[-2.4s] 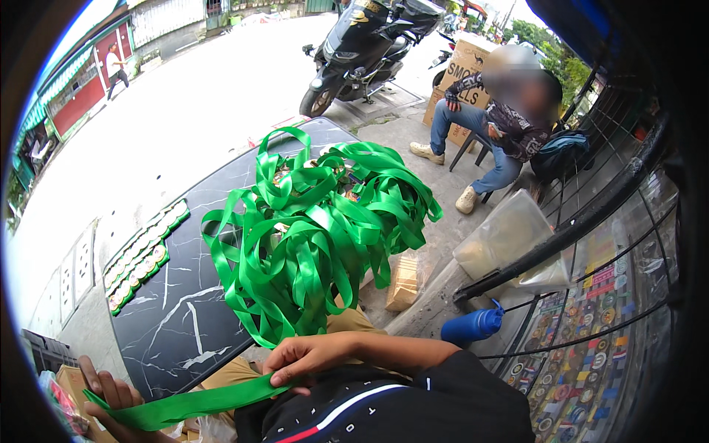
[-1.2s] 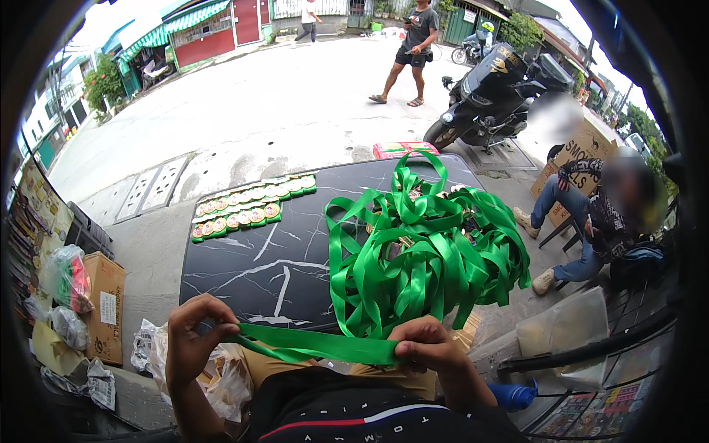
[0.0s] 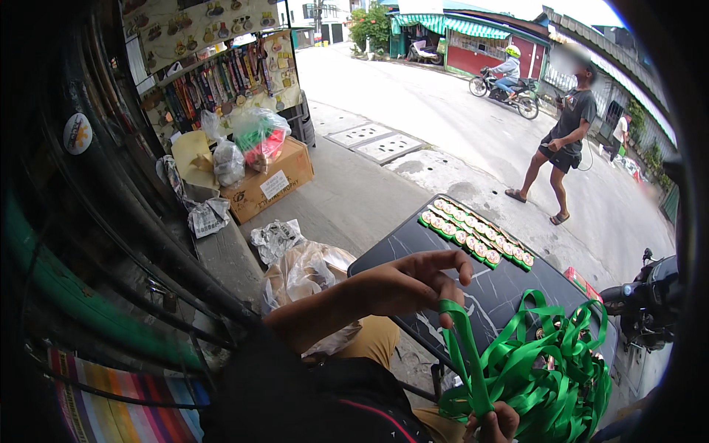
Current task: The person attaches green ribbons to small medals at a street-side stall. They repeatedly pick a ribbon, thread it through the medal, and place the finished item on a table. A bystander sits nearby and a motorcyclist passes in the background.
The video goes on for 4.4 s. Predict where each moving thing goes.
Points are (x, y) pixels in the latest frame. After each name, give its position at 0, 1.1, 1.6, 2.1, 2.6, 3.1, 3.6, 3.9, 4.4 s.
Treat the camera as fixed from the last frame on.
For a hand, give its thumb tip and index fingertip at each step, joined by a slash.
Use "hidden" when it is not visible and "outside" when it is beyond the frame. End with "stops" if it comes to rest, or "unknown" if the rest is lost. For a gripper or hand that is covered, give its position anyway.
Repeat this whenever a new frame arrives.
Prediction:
medal with green ribbon: (470, 360) (487, 368) (451, 325) (475, 383) (471, 378) (471, 381) (413, 373) (421, 349) (457, 328)
left hand: (439, 303)/(463, 279) (446, 411)/(466, 394) (465, 340)/(480, 335) (471, 385)/(491, 378) (473, 380)/(482, 371) (430, 353)/(435, 414) (333, 282)/(353, 274) (350, 225)/(372, 226) (467, 262)/(481, 256)
right hand: (483, 416)/(481, 408) (482, 392)/(488, 372) (443, 391)/(442, 379) (458, 389)/(461, 382) (455, 382)/(459, 369) (460, 383)/(451, 373) outside outside (493, 398)/(468, 399)

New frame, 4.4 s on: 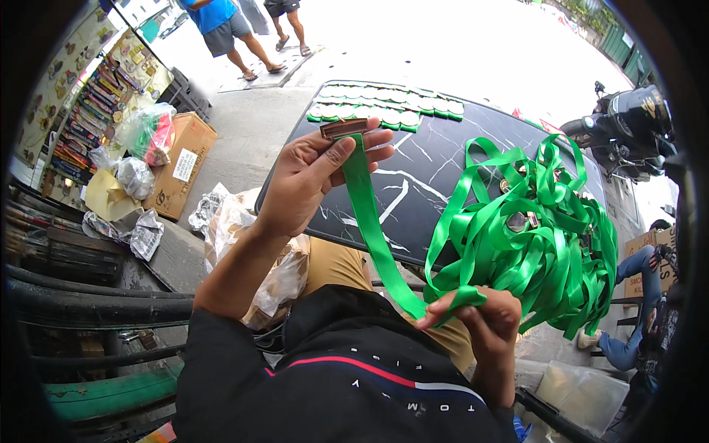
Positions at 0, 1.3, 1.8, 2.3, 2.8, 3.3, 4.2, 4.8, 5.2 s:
medal with green ribbon: (371, 227) (439, 167) (484, 259) (494, 261) (529, 227) (521, 210) (503, 181) (477, 176) (472, 182)
left hand: (347, 139)/(371, 124) (434, 105)/(462, 78) (522, 161)/(532, 172) (545, 179)/(554, 190) (577, 210)/(592, 195) (522, 263)/(558, 156) (512, 210)/(510, 113) (490, 196)/(475, 135) (486, 205)/(476, 150)
right hand: (462, 302)/(433, 309) (457, 265)/(465, 251) (459, 358)/(461, 365) (455, 360)/(446, 361) (490, 281)/(534, 245) (493, 278)/(525, 243) (480, 266)/(504, 260) (492, 265)/(487, 249) (483, 272)/(485, 251)

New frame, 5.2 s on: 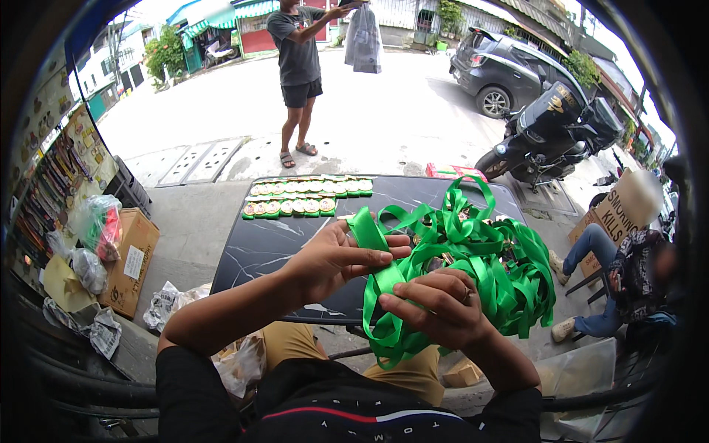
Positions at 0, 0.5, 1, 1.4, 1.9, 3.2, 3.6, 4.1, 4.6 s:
medal with green ribbon: (374, 246) (393, 276) (399, 292) (410, 292) (393, 282) hidden hidden (376, 334) (388, 332)
left hand: (388, 260)/(379, 220) (399, 284)/(410, 251) (400, 255)/(416, 256) (412, 291)/(424, 279) (394, 303)/(412, 284) (354, 341)/(355, 300) (359, 346)/(359, 314) (369, 351)/(371, 327) (353, 331)/(354, 320)
right hand: (401, 310)/(392, 292) (400, 304)/(396, 302) (404, 328)/(400, 317) (407, 315)/(438, 297) (432, 298)/(427, 279) (380, 358)/(382, 349) (385, 359)/(389, 346) (390, 338)/(397, 329) (385, 343)/(387, 326)

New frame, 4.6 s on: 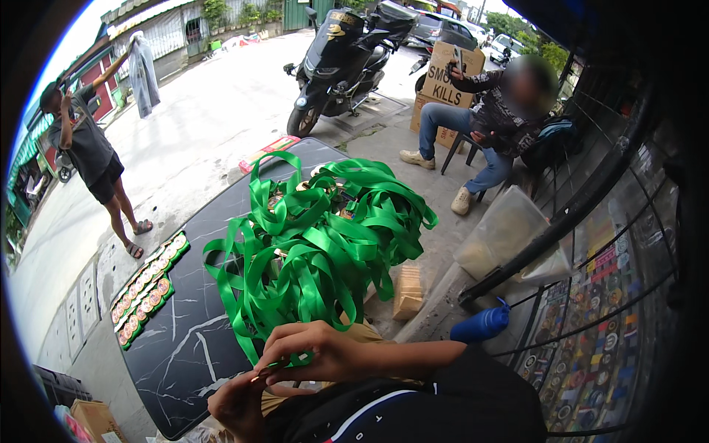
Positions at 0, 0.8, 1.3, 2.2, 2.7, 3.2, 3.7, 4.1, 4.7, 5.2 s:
medal with green ribbon: (277, 368) (262, 391) (275, 397) (176, 286) (177, 272) (175, 277) stops
medal with green ribbon: hidden hidden hidden hidden hidden hidden hidden (288, 249) (237, 336) (231, 340)
left hand: (258, 383)/(249, 375) (246, 397)/(227, 401) (285, 428)/(255, 412) (181, 307)/(167, 302) (189, 298)/(176, 281) (193, 299)/(182, 286) (187, 303)/(174, 287) (217, 325)/(213, 316) (172, 333)/(233, 334) (229, 383)/(254, 365)
right hand: (275, 387)/(261, 373) (269, 397)/(256, 386) (279, 403)/(266, 386) (184, 273)/(180, 269) (178, 266)/(172, 257) (178, 272)/(168, 261) (242, 230)/(252, 218) (292, 252)/(284, 246) (252, 303)/(229, 308) (276, 380)/(243, 356)

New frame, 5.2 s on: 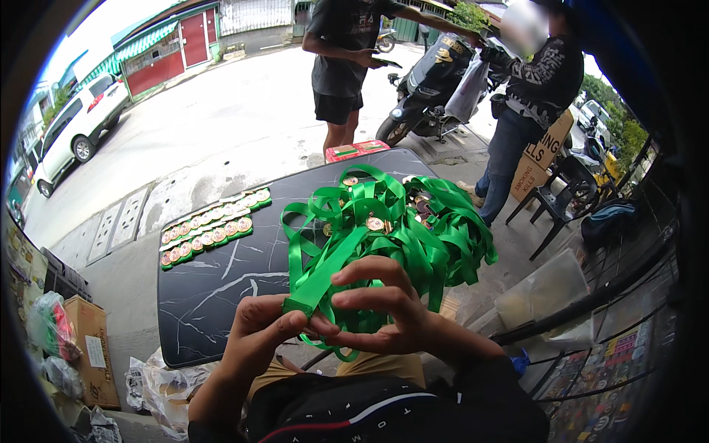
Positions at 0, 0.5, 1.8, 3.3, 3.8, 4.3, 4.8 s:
medal with green ribbon: (316, 286) (283, 304) (280, 341) (218, 280) (280, 312) (267, 323) (257, 340)
left hand: (298, 322)/(321, 317) (176, 376)/(214, 380) (268, 347)/(276, 309) (166, 225)/(171, 206) (283, 318)/(273, 298) (250, 323)/(240, 286) (244, 314)/(252, 298)
right hand: (336, 336)/(329, 300) (377, 227)/(368, 218) (294, 354)/(293, 345) (309, 379)/(295, 373) (296, 345)/(275, 335) (279, 325)/(261, 319) (277, 341)/(260, 339)

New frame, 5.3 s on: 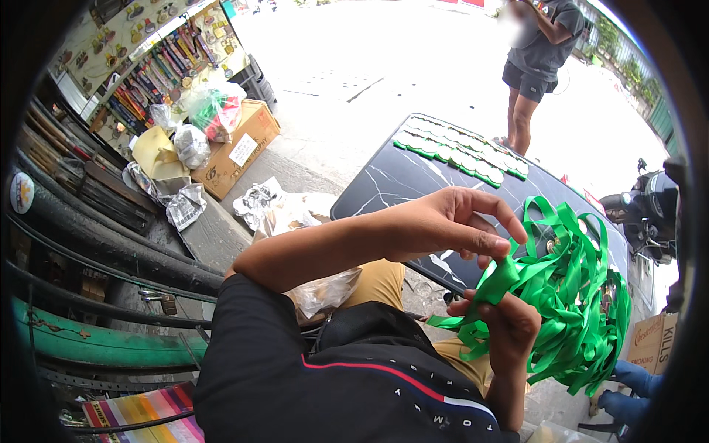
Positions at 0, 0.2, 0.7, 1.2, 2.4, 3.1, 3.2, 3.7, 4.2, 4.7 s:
medal with green ribbon: (491, 288) (504, 289) (479, 288) (482, 325) (474, 272) (453, 247) (462, 225) (504, 251) (492, 252) (485, 206)
left hand: (502, 248)/(512, 242) (490, 290)/(510, 226) (484, 295)/(496, 279) (429, 284)/(461, 332) (374, 149)/(403, 145) (430, 133)/(448, 135) (462, 149)/(481, 149) (519, 246)/(533, 223) (512, 235)/(530, 216) (498, 146)/(517, 138)
right hand: (484, 302)/(470, 292) (491, 300)/(483, 287) (473, 297)/(471, 286) (479, 318)/(472, 305) (552, 422)/(548, 426) (494, 357)/(482, 354) (495, 304)/(479, 301) (511, 257)/(489, 245) (504, 249)/(484, 241) (481, 280)/(480, 266)

